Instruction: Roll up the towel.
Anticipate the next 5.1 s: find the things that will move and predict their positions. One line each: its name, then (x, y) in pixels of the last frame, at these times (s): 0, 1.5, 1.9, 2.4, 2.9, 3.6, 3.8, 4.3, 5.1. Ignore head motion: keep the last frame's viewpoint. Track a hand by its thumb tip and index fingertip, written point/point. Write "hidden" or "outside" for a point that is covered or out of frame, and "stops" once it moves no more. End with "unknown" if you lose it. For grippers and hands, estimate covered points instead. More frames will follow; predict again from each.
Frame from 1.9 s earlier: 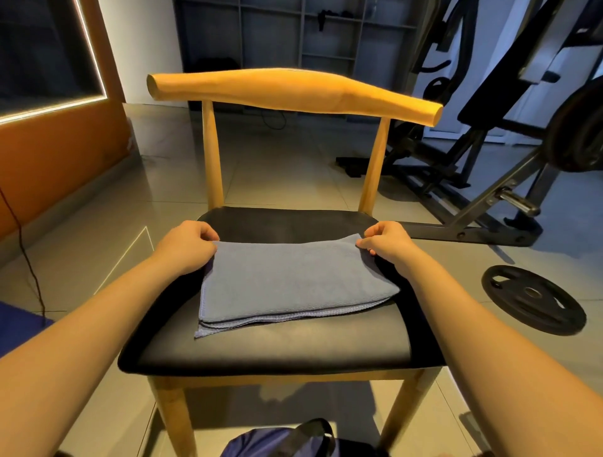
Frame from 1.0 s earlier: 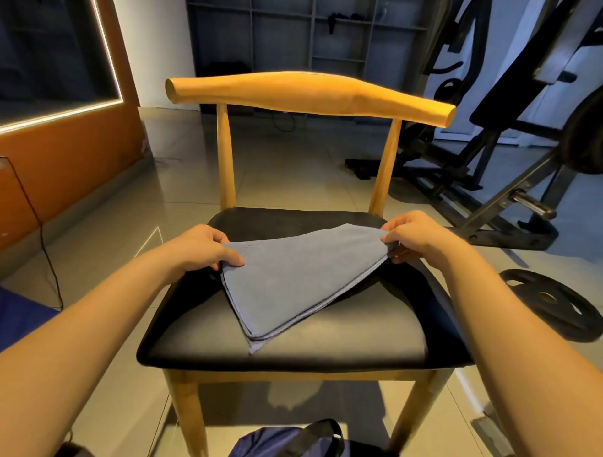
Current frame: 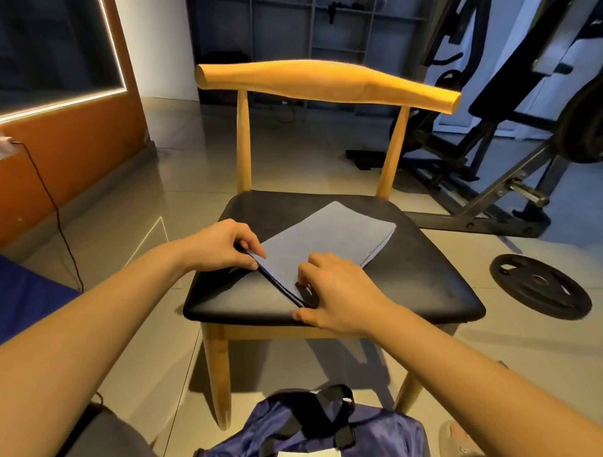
left hand: (259, 263)/(266, 258) (271, 245)/(275, 252) (273, 246)/(270, 248) (281, 256)/(281, 256) (279, 248)/(284, 250) (283, 250)/(287, 249) (283, 255)/(290, 247) (291, 237)/(287, 243) (299, 232)/(297, 237)
right hand: (292, 311)/(304, 284) (329, 279)/(334, 292) (337, 274)/(337, 281) (337, 278)/(331, 283) (336, 280)/(344, 290) (335, 283)/(344, 277) (345, 272)/(345, 262) (356, 253)/(358, 255) (360, 253)/(367, 254)

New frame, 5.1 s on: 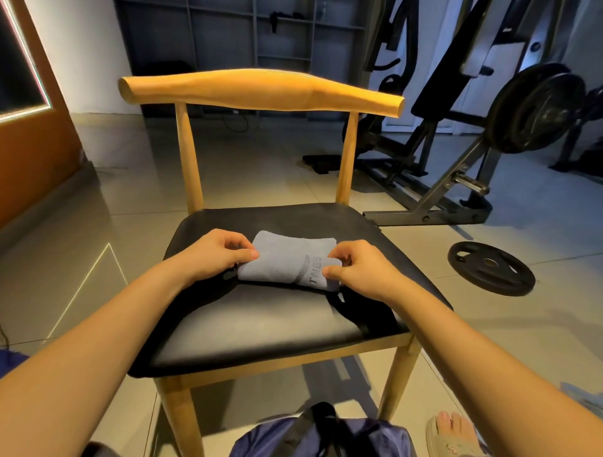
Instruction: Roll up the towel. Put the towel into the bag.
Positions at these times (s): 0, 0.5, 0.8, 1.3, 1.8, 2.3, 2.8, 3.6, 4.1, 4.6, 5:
blue-gray towel with lettering: (290, 262) (290, 260) (292, 259) (288, 256) (277, 249) (274, 246) (278, 252) (324, 351) outside outside outside
left hand: (258, 254)/(256, 259) (270, 268)/(267, 258) (269, 245)/(260, 254) (275, 255)/(270, 249) (263, 239)/(260, 245) (264, 233)/(257, 241) (276, 252)/(262, 251) (302, 304)/(302, 292) (332, 447)/(315, 429) (350, 448)/(346, 445) outside
right hand: (325, 269)/(332, 269) (325, 273)/(323, 257) (332, 258)/(329, 262) (316, 257)/(310, 247) (305, 248)/(296, 235) (296, 251)/(288, 228) (304, 229)/(296, 238) (296, 342)/(295, 323) outside/(301, 427) outside outside

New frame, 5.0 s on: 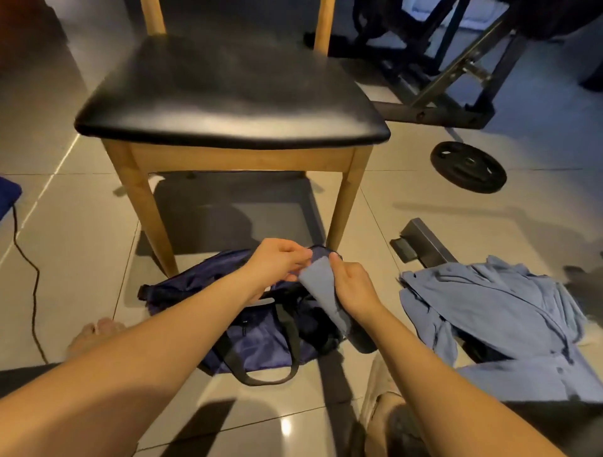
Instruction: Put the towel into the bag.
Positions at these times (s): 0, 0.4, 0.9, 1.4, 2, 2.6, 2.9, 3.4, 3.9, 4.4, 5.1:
blue-gray towel with lettering: (330, 297) (353, 314) (346, 313) (346, 311) (346, 308) (300, 316) (308, 312) (275, 304) (272, 307) (283, 294) (282, 280)
navy duffel bag: (254, 316) (245, 306) (242, 306) (244, 305) (248, 311) (250, 318) (252, 312) (255, 315) (258, 323) (264, 317) (258, 314)
left hand: (308, 253)/(309, 259) (324, 284)/(314, 296) (325, 284)/(321, 293) (311, 276)/(304, 291) (274, 280)/(272, 295) (267, 285)/(267, 298) (245, 281)/(245, 297) (220, 276)/(223, 287) (223, 278)/(225, 288) (205, 270)/(208, 283) (235, 305)/(238, 300)
right hand: (333, 251)/(327, 278) (349, 280)/(350, 286) (336, 279)/(334, 268) (343, 276)/(344, 285) (344, 272)/(349, 274) (290, 279)/(293, 284) (300, 277)/(300, 282) (261, 266)/(262, 266) (252, 278)/(254, 283) (260, 270)/(263, 276) (266, 255)/(270, 264)

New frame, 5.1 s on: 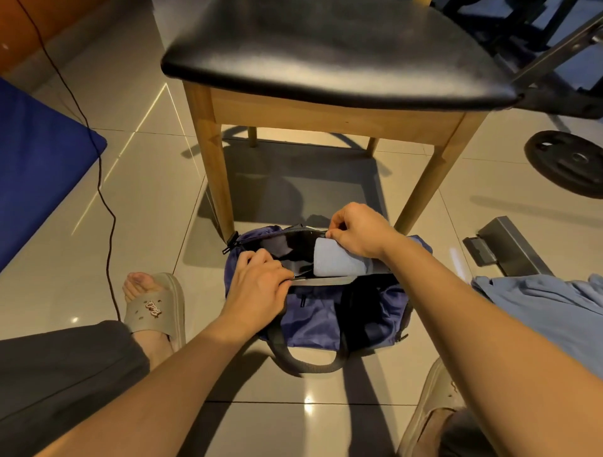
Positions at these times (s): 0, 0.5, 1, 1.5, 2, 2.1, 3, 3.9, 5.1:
blue-gray towel with lettering: (345, 262) (328, 232) (330, 239) (327, 258) (338, 298) (327, 306) (343, 313) (307, 267) (302, 271)
navy duffel bag: (318, 294) (326, 285) (310, 286) (310, 286) (305, 293) (307, 290) (331, 312) (331, 301) (330, 298)
left hand: (292, 281)/(294, 275) (289, 295)/(284, 291) (329, 208)/(325, 225) (318, 214)/(314, 215) (289, 261)/(294, 253) (290, 247)/(289, 252) (291, 256)/(286, 261) (297, 237)/(292, 248) (287, 227)/(282, 227)
right hand: (330, 232)/(333, 243) (333, 206)/(336, 207) (329, 197)/(332, 200) (322, 252)/(323, 249) (343, 287)/(334, 293) (327, 294)/(317, 292) (356, 309)/(369, 311) (314, 258)/(312, 244) (309, 260)/(307, 249)

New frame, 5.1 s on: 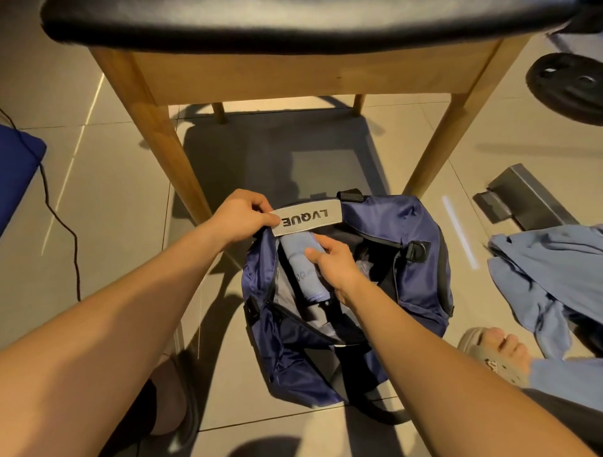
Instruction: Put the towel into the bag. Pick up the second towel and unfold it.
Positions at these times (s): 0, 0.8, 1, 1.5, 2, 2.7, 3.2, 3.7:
blue-gray towel with lettering: (305, 269) (283, 282) (284, 280) (282, 288) (282, 288) (278, 283) (284, 284) hidden
navy duffel bag: (344, 300) (342, 294) (344, 294) (340, 296) (340, 298) (329, 295) (325, 292) (322, 237)
left hand: (279, 221)/(273, 223) (275, 219)/(276, 219) (280, 214)/(281, 213) (277, 221)/(277, 220) (276, 228)/(277, 225) (277, 230)/(277, 229) (279, 234)/(284, 221) (474, 228)/(477, 229)
right hand: (311, 254)/(305, 240) (289, 273)/(292, 272) (286, 270)/(293, 251) (288, 270)/(287, 254) (282, 296)/(300, 286) (284, 272)/(292, 274) (319, 286)/(313, 287) (537, 243)/(531, 246)

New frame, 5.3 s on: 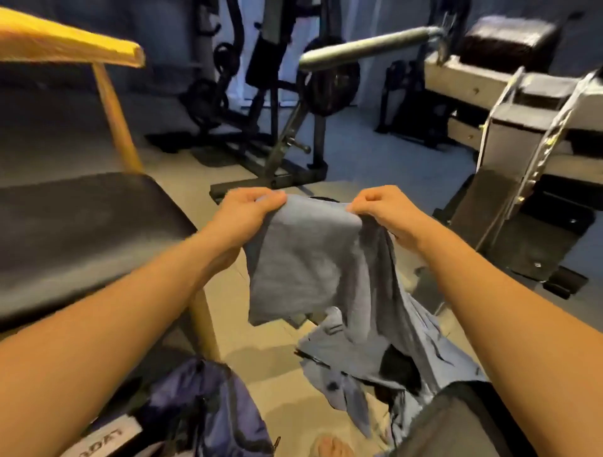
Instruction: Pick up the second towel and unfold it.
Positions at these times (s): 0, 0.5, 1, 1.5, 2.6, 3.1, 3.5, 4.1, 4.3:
blue-gray towel with lettering: (325, 259) (104, 186) (34, 235) (47, 242) (40, 233) (55, 214) (59, 236) (30, 246) (37, 245)
left hand: (286, 192)/(287, 214) outside outside outside outside outside outside (46, 199)/(59, 201) (45, 193)/(48, 197)
right hand: (345, 212)/(360, 219) (212, 159)/(219, 167) (155, 195)/(163, 202) (85, 149)/(89, 170) (128, 241)/(145, 235) (136, 173)/(132, 169) (148, 150)/(138, 131) (74, 178)/(37, 170) (86, 185)/(51, 159)

